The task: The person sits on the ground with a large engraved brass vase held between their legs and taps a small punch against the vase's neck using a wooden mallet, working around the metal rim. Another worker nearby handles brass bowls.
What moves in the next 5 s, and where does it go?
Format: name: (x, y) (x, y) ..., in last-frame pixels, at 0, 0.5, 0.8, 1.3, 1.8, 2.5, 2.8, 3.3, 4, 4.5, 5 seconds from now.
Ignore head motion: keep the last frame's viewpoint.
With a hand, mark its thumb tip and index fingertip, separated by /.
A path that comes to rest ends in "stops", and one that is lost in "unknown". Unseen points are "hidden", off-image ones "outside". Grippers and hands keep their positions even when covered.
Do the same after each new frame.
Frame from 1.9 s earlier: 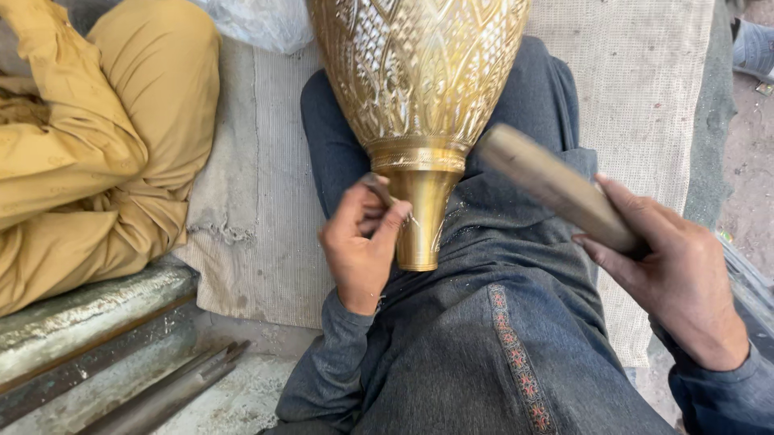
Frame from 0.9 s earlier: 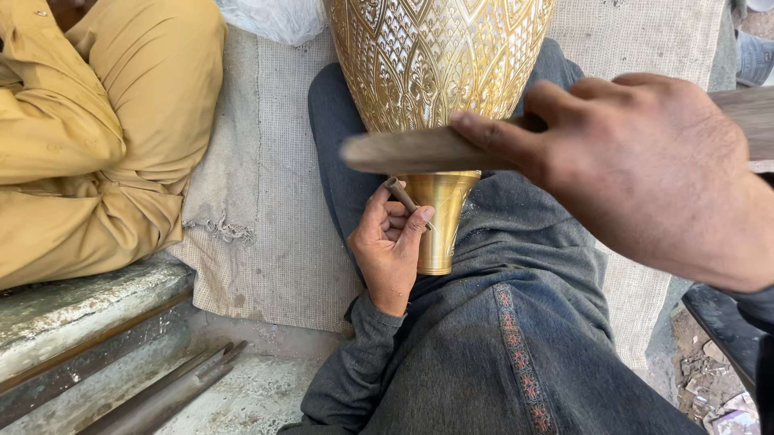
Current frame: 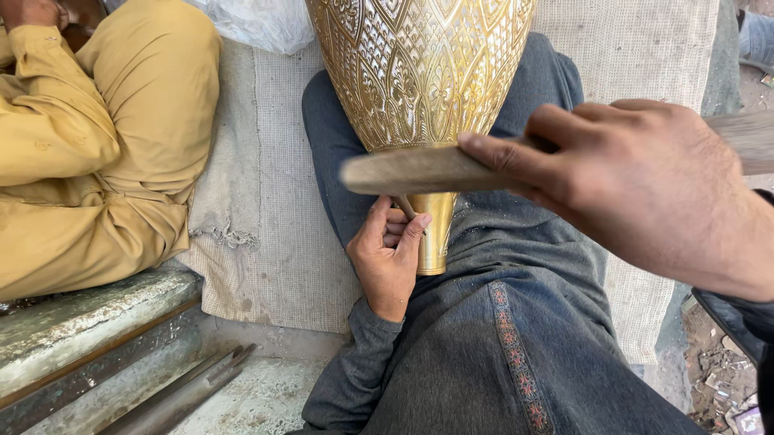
wooden mallet stick: (580, 157) (569, 165) (571, 180) (587, 195) (593, 203) (600, 208) (601, 207) (591, 205) (584, 212) (563, 159) (573, 158)
small metal punch: (408, 209) (411, 212) (414, 212) (417, 215) (422, 214) (426, 216) (430, 218) (435, 222) (377, 210) (406, 219) (410, 219)
left hand: (424, 214)/(397, 185) (429, 220)/(402, 188) (433, 220)/(408, 190) (435, 224)/(411, 190) (437, 226)/(415, 192) (439, 231)/(421, 195) (440, 232)/(425, 197) (445, 239)/(434, 202) (398, 215)/(377, 189) (425, 222)/(399, 196) (428, 223)/(399, 194)
right hand: (525, 190)/(483, 147) (529, 208)/(502, 139) (537, 212)/(513, 137) (566, 225)/(527, 168) (574, 239)/(531, 175) (581, 250)/(542, 183) (565, 244)/(549, 180) (575, 239)/(570, 170) (568, 250)/(571, 172) (539, 192)/(511, 126) (532, 193)/(473, 145)

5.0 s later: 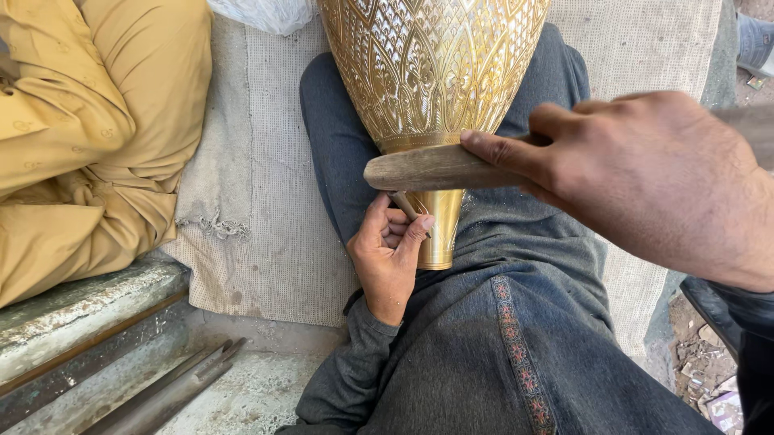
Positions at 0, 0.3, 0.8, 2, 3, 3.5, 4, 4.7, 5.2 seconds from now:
wooden mallet stick: (580, 153) (570, 154) (553, 145) (549, 136) (624, 198) (603, 181) (590, 165) (564, 155) (605, 202)
small metal punch: (409, 211) (401, 212) (407, 213) (401, 227) (453, 222) (456, 222) (402, 222) (410, 224) (444, 222)
left hand: (427, 216)/(398, 186) (419, 215)/(392, 187) (425, 217)/(395, 184) (423, 231)/(395, 209) (453, 241)/(464, 201) (455, 241)/(460, 203) (424, 228)/(398, 199) (432, 230)/(406, 203) (453, 237)/(447, 198)
right hand: (536, 188)/(478, 136) (542, 205)/(491, 137) (528, 178)/(489, 100) (491, 162)/(416, 117) (584, 224)/(615, 147) (572, 209)/(578, 139) (542, 198)/(509, 129) (521, 180)/(456, 149) (583, 241)/(545, 178)

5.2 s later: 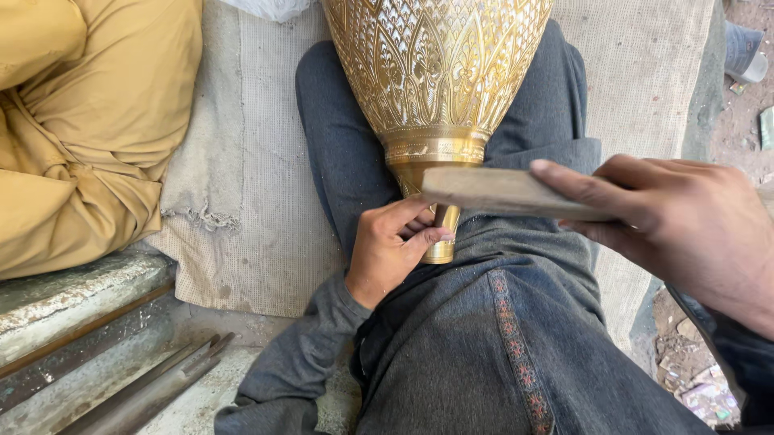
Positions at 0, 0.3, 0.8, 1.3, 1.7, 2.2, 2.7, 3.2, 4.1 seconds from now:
wooden mallet stick: (599, 199) (599, 218) (625, 230) (593, 196) (575, 175) (597, 176) (632, 179) (626, 203) (558, 203)
small metal punch: (439, 217) (455, 212) (466, 226) (441, 213) (424, 212) (456, 215) (502, 220) (579, 229) (452, 195)
left hand: (447, 233)/(442, 193) (453, 235)/(461, 193) (454, 246)/(475, 212) (445, 233)/(449, 193) (438, 230)/(427, 193) outside/(609, 396) (630, 432)/(678, 419) (559, 262)/(584, 233) (458, 218)/(457, 176)
right hand: (575, 238)/(540, 175) (576, 252)/(585, 181) (575, 238)/(608, 224) (580, 229)/(565, 167) (548, 210)/(531, 130) (551, 211)/(570, 196) (571, 206)/(595, 169) (552, 233)/(570, 197) (547, 225)/(559, 164)

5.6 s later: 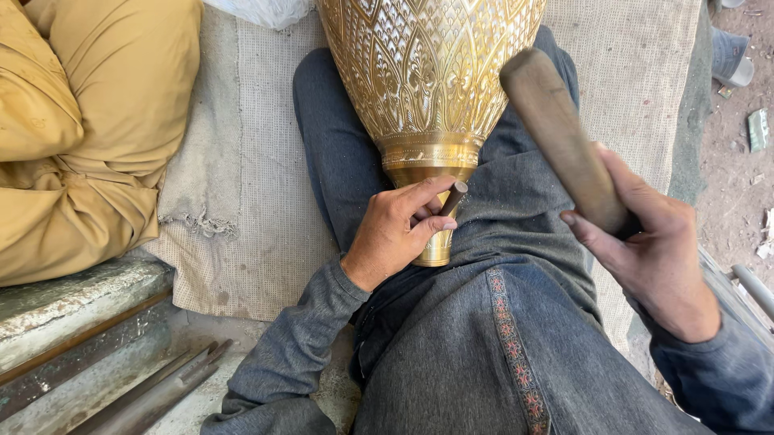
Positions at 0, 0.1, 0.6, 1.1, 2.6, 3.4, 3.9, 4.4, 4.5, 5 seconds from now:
wooden mallet stick: (593, 181) (580, 208) (579, 203) (578, 204) (518, 132) (560, 169) (562, 164) (567, 164) (549, 160) (589, 187)
small metal punch: (451, 202) (452, 204) (449, 208) (432, 207) (409, 214) (421, 211) (424, 207) stops
left hand: (456, 226)/(458, 183) (455, 226)/(458, 185) (454, 226)/(455, 189) (444, 220)/(433, 187) (424, 216)/(401, 191) (435, 217)/(409, 184) (439, 218)/(415, 186) (439, 219)/(415, 185) (438, 217)/(416, 185) (440, 218)/(424, 188)
right hand: (566, 218)/(599, 137) (556, 242)/(548, 176) (553, 240)/(551, 177) (557, 245)/(549, 178) (496, 174)/(456, 98) (517, 213)/(471, 157) (517, 208)/(481, 153) (535, 209)/(505, 153) (524, 206)/(509, 127) (555, 228)/(545, 158)

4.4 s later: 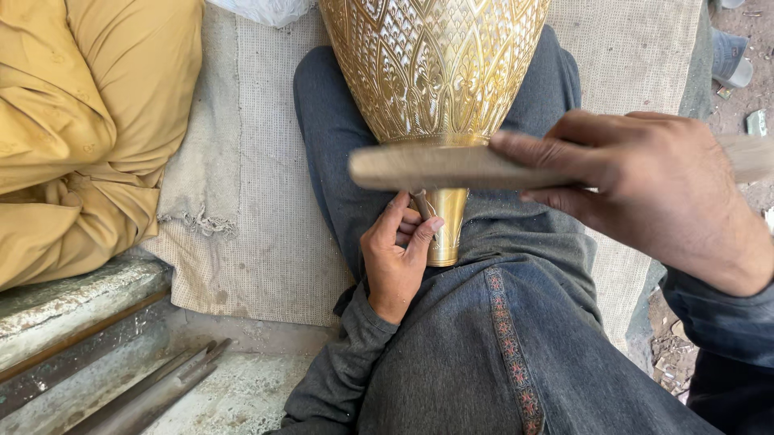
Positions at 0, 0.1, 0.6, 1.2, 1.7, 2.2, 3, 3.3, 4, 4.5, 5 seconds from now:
wooden mallet stick: (568, 163) (551, 159) (590, 187) (574, 241) (582, 244) (595, 234) (577, 237) (604, 222) (607, 219) (570, 149) (466, 130)
small metal punch: (423, 209) (423, 207) (426, 204) (448, 189) (470, 208) (470, 207) (469, 210) (475, 207) (466, 207) (398, 201) (403, 201)
left hand: (439, 218)/(416, 184) (438, 217)/(416, 184) (440, 217)/(424, 187) (452, 211)/(452, 168) (462, 229)/(484, 193) (460, 229)/(484, 192) (463, 231)/(483, 192) (465, 228)/(486, 191) (462, 224)/(475, 185) (415, 206)/(393, 181) (422, 205)/(403, 184)
right hand: (535, 209)/(506, 152) (525, 206)/(510, 126) (556, 227)/(546, 158) (556, 264)/(567, 225) (559, 264)/(590, 212) (566, 253)/(596, 200) (561, 265)/(571, 209) (567, 256)/(592, 207) (574, 242)/(595, 204) (546, 177)/(526, 122) (428, 142)/(352, 111)

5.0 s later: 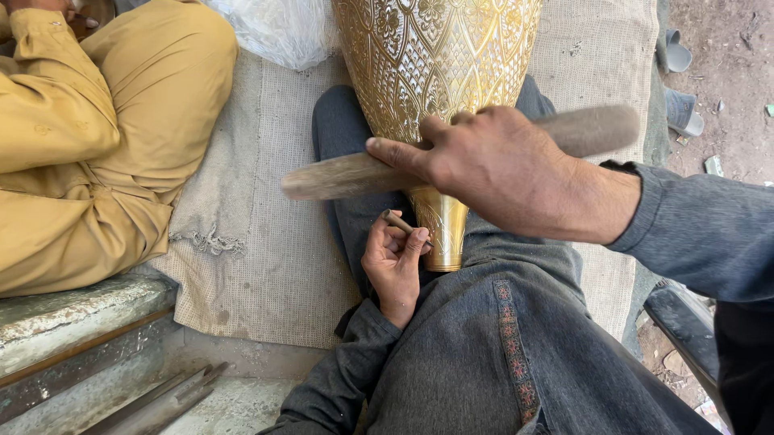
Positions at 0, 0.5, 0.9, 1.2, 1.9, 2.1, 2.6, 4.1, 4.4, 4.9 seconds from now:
wooden mallet stick: (466, 155) (527, 147) (506, 157) (540, 144) (580, 139) (550, 146) (550, 167) (601, 188) (595, 185) (590, 182)
small metal punch: (404, 226) (408, 222) (404, 224) (410, 227) (405, 225) (406, 219) (409, 219) (426, 212) (411, 225) (417, 222)
left hand: (422, 230)/(403, 211) (423, 226)/(404, 205) (424, 229)/(405, 209) (426, 232)/(409, 212) (423, 229)/(404, 209) (425, 223)/(401, 205) (427, 220)/(401, 201) (440, 220)/(426, 195) (429, 227)/(408, 211) (432, 227)/(413, 203)
right hand: (432, 165)/(367, 136) (484, 176)/(461, 157) (475, 172)/(407, 153) (487, 172)/(424, 149) (531, 170)/(466, 160) (494, 175)/(460, 130) (505, 190)/(436, 161) (556, 225)/(528, 167) (547, 203)/(507, 154) (558, 188)/(491, 168)

